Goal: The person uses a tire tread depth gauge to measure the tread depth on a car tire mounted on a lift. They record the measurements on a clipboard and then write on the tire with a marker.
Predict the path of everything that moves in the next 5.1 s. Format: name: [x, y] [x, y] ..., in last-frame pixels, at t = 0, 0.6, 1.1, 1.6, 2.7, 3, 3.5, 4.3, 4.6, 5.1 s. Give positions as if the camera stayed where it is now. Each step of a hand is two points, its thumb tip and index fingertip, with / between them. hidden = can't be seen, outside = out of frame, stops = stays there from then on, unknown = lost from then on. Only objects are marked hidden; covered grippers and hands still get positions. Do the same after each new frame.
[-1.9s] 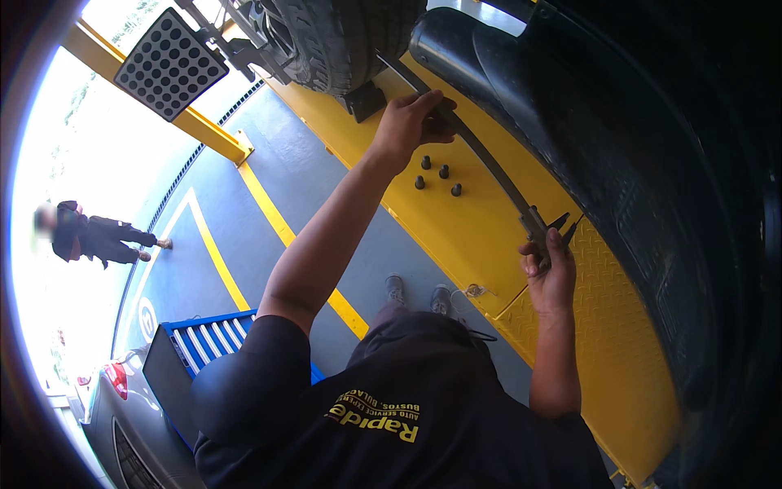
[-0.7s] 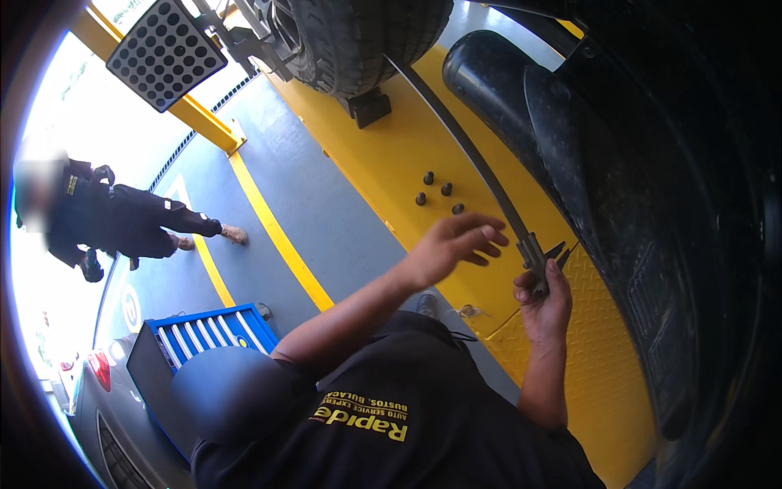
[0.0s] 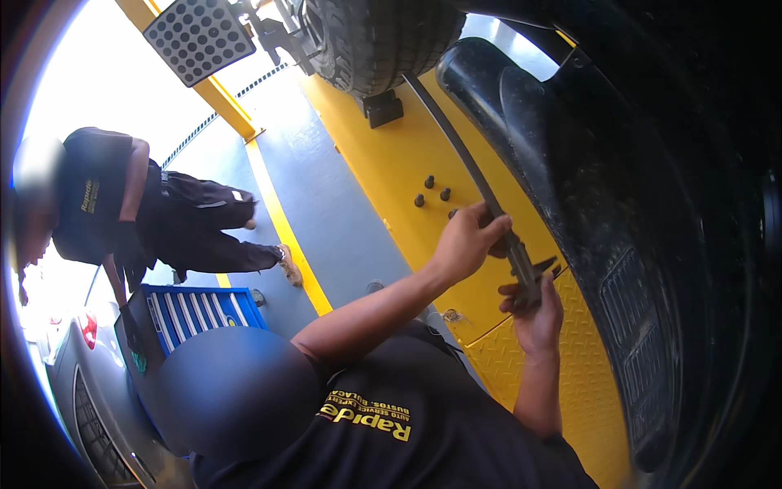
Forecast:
steel vernier caliper: [480, 181] [396, 251] [570, 339] [589, 364] [522, 350] [418, 324] [222, 248] [138, 155] [136, 124] [169, 58]
left hand: [507, 217]/[505, 221] [392, 276]/[398, 280] [555, 313]/[564, 328] [541, 434]/[551, 390] [430, 427]/[445, 390] [316, 377]/[337, 359] [180, 289]/[193, 286] [123, 198]/[127, 196] [120, 148]/[122, 149] [153, 75]/[155, 77]
right hand: [554, 272]/[527, 270] [424, 208]/[412, 221] [621, 275]/[606, 280] [648, 296]/[634, 297] [566, 308]/[548, 312] [440, 301]/[426, 306] [226, 230]/[225, 237] [129, 150]/[132, 155] [136, 113]/[137, 119] [167, 50]/[166, 55]

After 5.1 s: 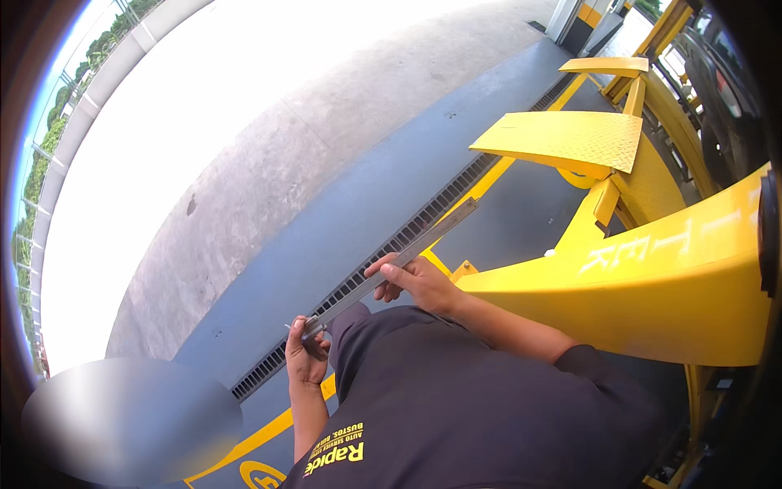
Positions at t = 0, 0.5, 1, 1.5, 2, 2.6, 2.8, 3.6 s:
steel vernier caliper: [381, 276] [437, 69] [511, 14] [570, 26] [633, 52] [674, 91] [680, 99] [682, 102]
left hand: [299, 319]/[303, 318] [366, 61]/[371, 71] [461, 4]/[462, 10] [542, 11]/[543, 16] [616, 41]/[616, 44] [665, 79]/[666, 83] [671, 87]/[672, 90] [674, 89]/[675, 92]
right hand: [386, 263]/[371, 273] [456, 61]/[441, 65] [520, 8]/[513, 11] [581, 31]/[578, 32] [642, 59]/[641, 61] [683, 100]/[682, 102] [690, 109]/[689, 110] [693, 112]/[693, 114]

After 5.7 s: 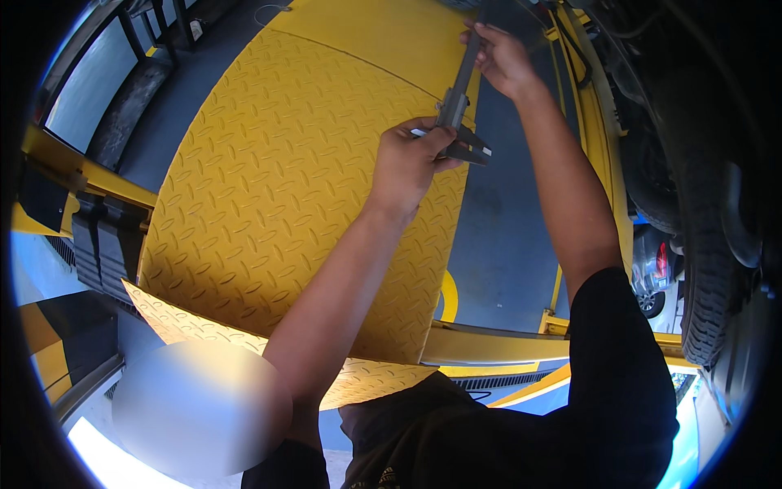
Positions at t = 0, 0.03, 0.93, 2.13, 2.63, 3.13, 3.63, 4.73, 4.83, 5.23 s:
steel vernier caliper: [464, 73] [464, 70] [469, 63] [479, 339] [553, 453] [569, 451] [518, 323] [390, 25] [388, 23] [387, 18]
left hand: [450, 126]/[456, 130] [450, 124]/[456, 129] [456, 125]/[459, 128] [387, 420]/[409, 394] outside outside/[516, 488] [505, 401]/[506, 384] [363, 90]/[377, 99] [359, 86]/[374, 95] [350, 78]/[366, 84]
right hand: [478, 24]/[465, 23] [479, 23]/[465, 21] [480, 22]/[467, 21] [558, 258]/[545, 251] [606, 392]/[605, 390] [615, 394]/[613, 392] [551, 234]/[533, 220] outside stops

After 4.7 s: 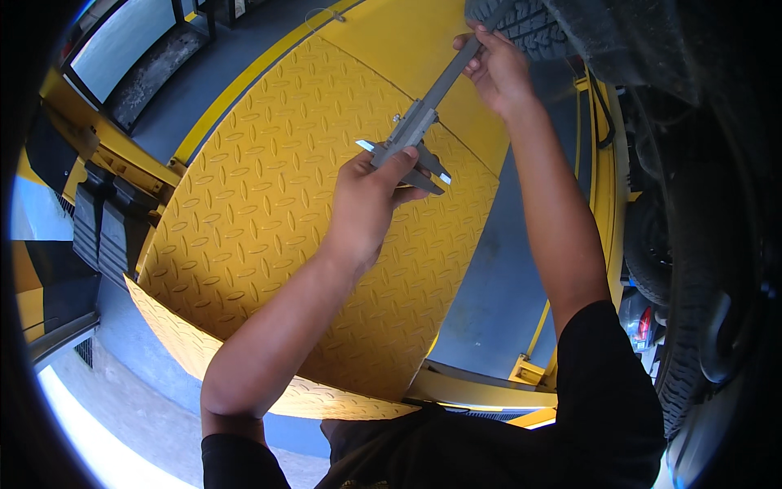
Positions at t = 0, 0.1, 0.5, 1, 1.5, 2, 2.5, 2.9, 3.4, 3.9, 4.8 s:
steel vernier caliper: [446, 79] [445, 76] [444, 70] [432, 64] [444, 59] [437, 65] [410, 69] [399, 67] [423, 62] stops
left hand: [409, 150]/[418, 158] [406, 145]/[417, 155] [399, 133]/[412, 142] [383, 117]/[396, 126] [395, 114]/[406, 126] [389, 116]/[394, 127] [348, 97]/[364, 99] [334, 94]/[341, 100] [365, 108]/[373, 110] [364, 106]/[372, 105] [364, 101]/[373, 97]
right hand: [481, 30]/[466, 23] [480, 28]/[465, 22] [481, 26]/[467, 21] [477, 24]/[463, 17] [484, 24]/[470, 20] [479, 27]/[467, 24] [460, 30]/[452, 30] [456, 27]/[446, 27] [471, 24]/[459, 23] stops

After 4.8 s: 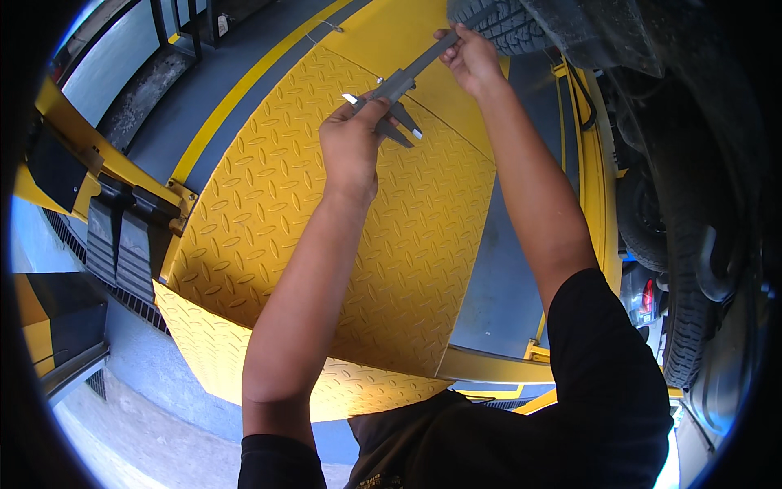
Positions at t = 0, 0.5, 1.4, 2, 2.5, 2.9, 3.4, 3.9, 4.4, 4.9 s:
steel vernier caliper: [425, 60] [425, 60] [426, 61] [428, 55] [401, 239] [453, 318] [456, 309] [454, 302] [480, 204] [508, 123]
left hand: [382, 102]/[387, 98] [382, 102]/[386, 99] [386, 104]/[390, 100] [383, 103]/[387, 97] [307, 344]/[314, 293] [358, 415]/[364, 373] [359, 404]/[367, 363] [347, 394]/[357, 356] [425, 289]/[425, 262] [500, 184]/[490, 174]
right hand: [460, 26]/[448, 25] [460, 26]/[448, 25] [461, 25]/[449, 23] [461, 22]/[451, 21] [504, 146]/[485, 143] [556, 219]/[539, 211] [559, 215]/[543, 207] [561, 214]/[545, 203] [527, 142]/[511, 137] [519, 67]/[508, 66]

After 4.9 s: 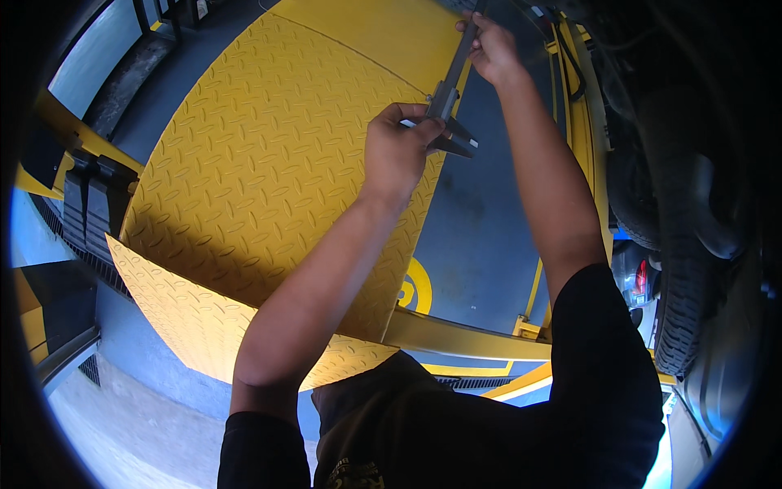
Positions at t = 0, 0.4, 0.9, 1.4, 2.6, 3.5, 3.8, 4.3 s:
steel vernier caliper: [457, 66] [446, 64] [455, 63] [423, 116] [464, 352] [498, 465] [481, 485] outside
left hand: [438, 123]/[430, 114] [425, 114]/[418, 109] [436, 113]/[426, 108] [373, 206]/[377, 163] [356, 430]/[369, 399] outside/[439, 482] outside/[441, 481] outside
right hand: [474, 15]/[463, 15] [468, 14]/[458, 12] [477, 13]/[464, 9] [481, 47]/[465, 44] [586, 262]/[572, 251] [529, 442]/[527, 443] [493, 483]/[493, 478] outside

